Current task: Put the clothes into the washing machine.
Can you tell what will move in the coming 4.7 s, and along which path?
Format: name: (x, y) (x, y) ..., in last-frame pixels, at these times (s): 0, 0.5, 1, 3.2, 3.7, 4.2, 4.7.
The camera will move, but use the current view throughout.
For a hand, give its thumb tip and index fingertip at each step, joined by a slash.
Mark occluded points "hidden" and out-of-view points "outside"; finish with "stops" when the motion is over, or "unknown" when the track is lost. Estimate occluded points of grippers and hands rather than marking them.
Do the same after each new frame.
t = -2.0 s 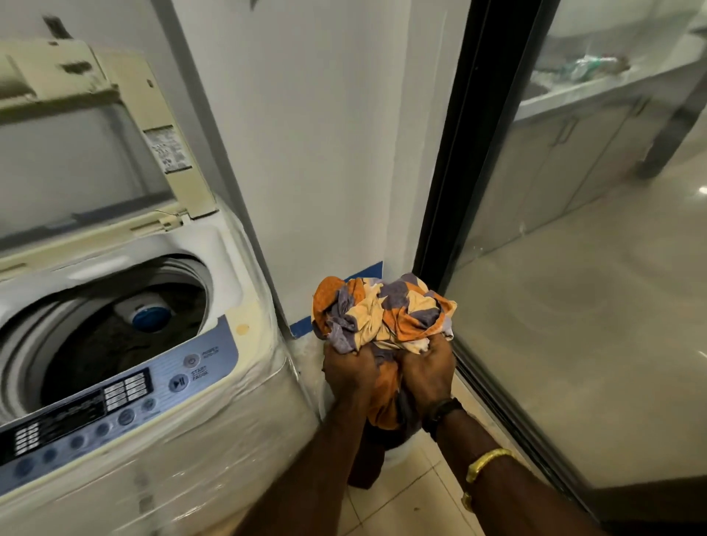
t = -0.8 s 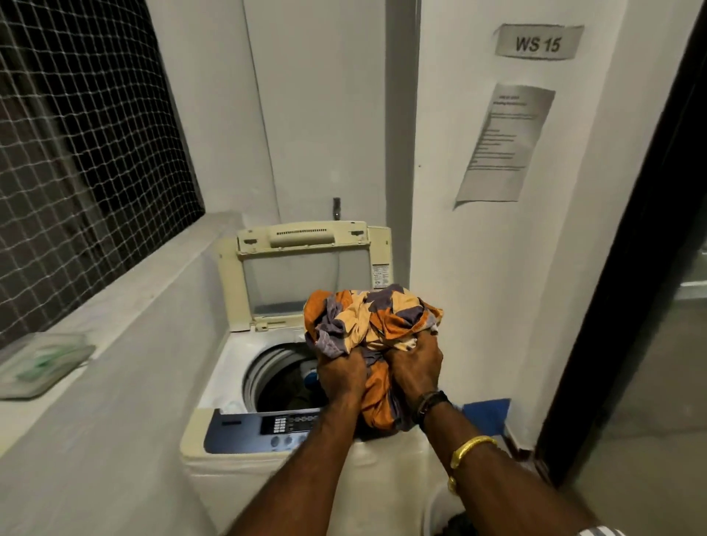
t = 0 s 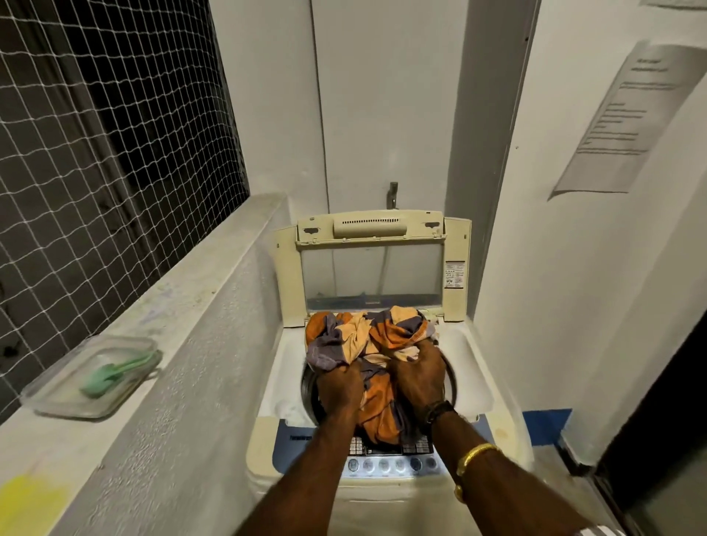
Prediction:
orange and purple patterned cloth: (373, 354) (375, 366) (372, 366) (370, 393) (359, 398) stops
left hand: (356, 361)/(348, 354) (336, 351)/(334, 348) (386, 365)/(372, 334) (372, 378)/(365, 380) (386, 368)/(377, 377) (430, 387)/(421, 402) (540, 427)/(527, 441)
right hand: (385, 355)/(398, 341) (406, 338)/(412, 326) (383, 308)/(390, 302) (379, 383)/(382, 379) (397, 368)/(398, 374) (450, 383)/(448, 388) (555, 422)/(548, 429)

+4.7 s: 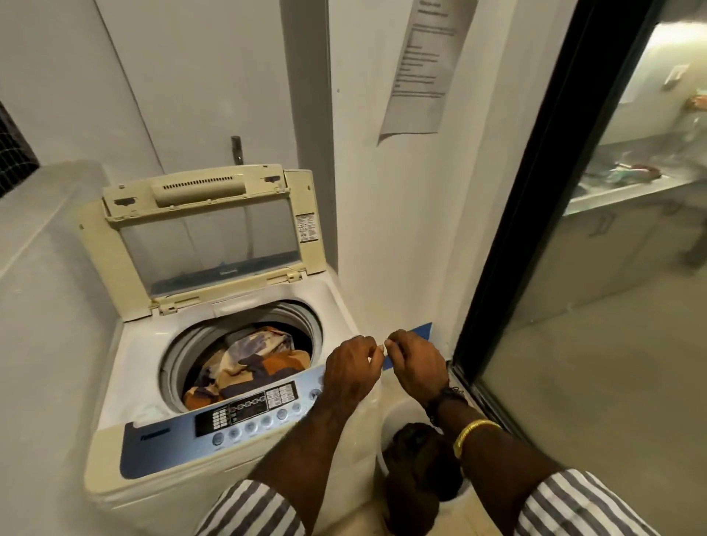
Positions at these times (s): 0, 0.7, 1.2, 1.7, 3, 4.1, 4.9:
dark brown garment: (420, 470) (420, 470) (420, 470) (420, 470) (426, 456) (419, 465) (433, 421)
left hand: (378, 346)/(371, 361) (445, 372)/(435, 365) (437, 375)/(430, 370) (442, 388)/(434, 388) (428, 450)/(404, 449) (412, 451)/(402, 457) (420, 411)/(414, 417)
right hand: (388, 339)/(387, 345) (455, 365)/(455, 367) (455, 374)/(456, 376) (456, 386)/(457, 390) (431, 445)/(455, 454) (439, 454)/(445, 467) (453, 414)/(454, 428)

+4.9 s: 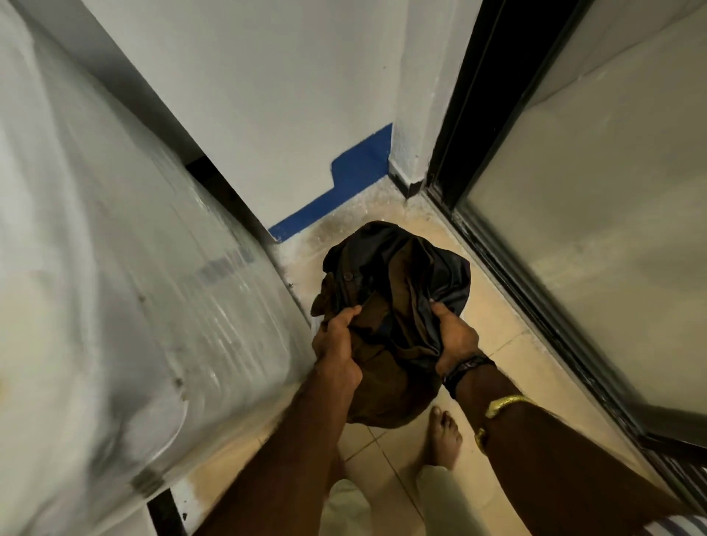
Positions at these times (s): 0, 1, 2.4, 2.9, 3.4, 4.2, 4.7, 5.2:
dark brown garment: (389, 315) (570, 285) hidden outside outside hidden hidden outside
left hand: (364, 309)/(356, 313) (454, 214)/(453, 235) unknown
right hand: (424, 297)/(426, 310) (677, 164)/(650, 212) unknown

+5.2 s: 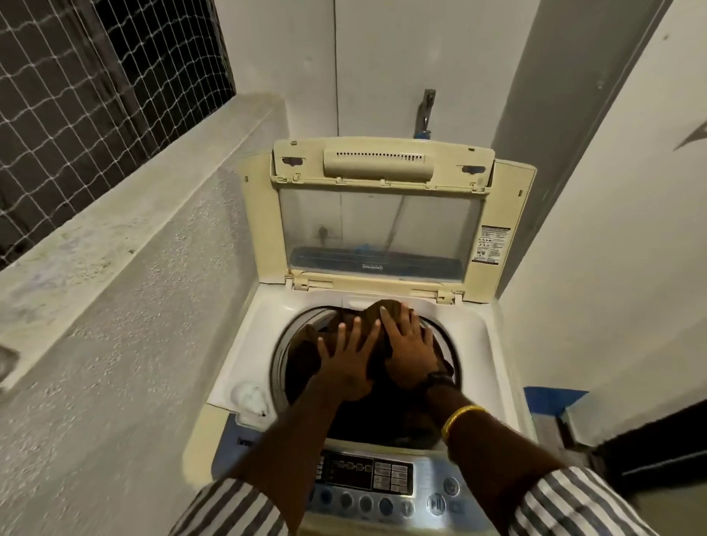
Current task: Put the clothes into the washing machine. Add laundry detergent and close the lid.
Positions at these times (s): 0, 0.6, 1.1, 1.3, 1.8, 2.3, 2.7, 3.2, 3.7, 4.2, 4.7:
dark brown garment: (373, 376) (361, 364) (361, 375) stops
left hand: (374, 383)/(377, 324) (367, 389)/(365, 345) (377, 385)/(368, 350) (380, 385)/(371, 353) (368, 382)/(373, 352) (351, 350)/(356, 343) (351, 328)/(352, 320) (353, 299)/(356, 309) (353, 290)/(360, 306) (352, 297)/(360, 311) (351, 300)/(359, 313)
right hand: (384, 355)/(383, 308) (364, 369)/(377, 332) (370, 378)/(382, 359) (370, 371)/(384, 357) (367, 370)/(389, 347) (357, 352)/(356, 345) (358, 331)/(358, 325) (380, 307)/(381, 313) (384, 296)/(384, 309) (385, 300)/(386, 312) (386, 302)/(389, 314)

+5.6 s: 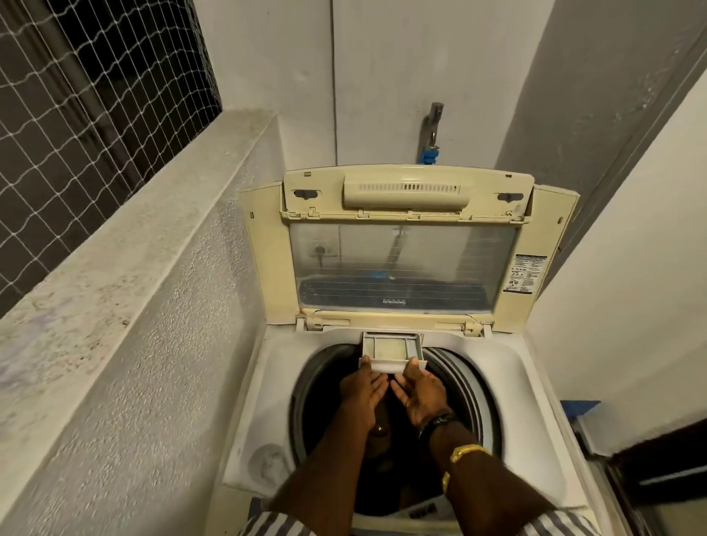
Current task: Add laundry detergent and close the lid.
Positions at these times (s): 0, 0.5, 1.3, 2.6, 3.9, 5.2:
clear plastic detergent container: outside outside outside outside (12, 432) (353, 366)
left hand: (370, 359)/(376, 369) (369, 370)/(373, 383) (354, 428)/(332, 404) outside outside (336, 414)/(321, 377)
right hand: (408, 360)/(400, 365) (393, 368)/(396, 380) (357, 425)/(375, 380) outside/(151, 477) outside/(12, 463) (382, 394)/(380, 373)

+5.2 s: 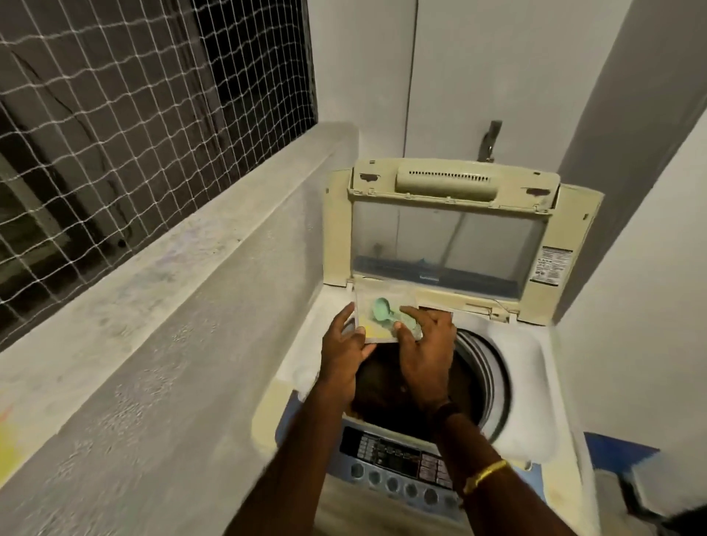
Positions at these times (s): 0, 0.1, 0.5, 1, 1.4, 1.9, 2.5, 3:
clear plastic detergent container: (384, 315) (395, 322) (408, 316) (401, 301) (397, 312) (388, 313) stops
green plastic scoop: (388, 314) (398, 317) (408, 317) (399, 305) (386, 311) (398, 301) (422, 301) (423, 300)
left hand: (364, 332)/(358, 306) (375, 333)/(369, 308) (392, 319)/(387, 299) (382, 303)/(378, 287) (382, 312)/(376, 297) (372, 314)/(369, 302) (364, 319)/(361, 308) (366, 319)/(364, 307)
right hand: (401, 323)/(402, 309) (412, 324)/(408, 315) (427, 328)/(419, 322) (422, 322)/(416, 314) (407, 326)/(400, 320) (419, 323)/(418, 319) (438, 321)/(438, 313) (443, 322)/(442, 316)

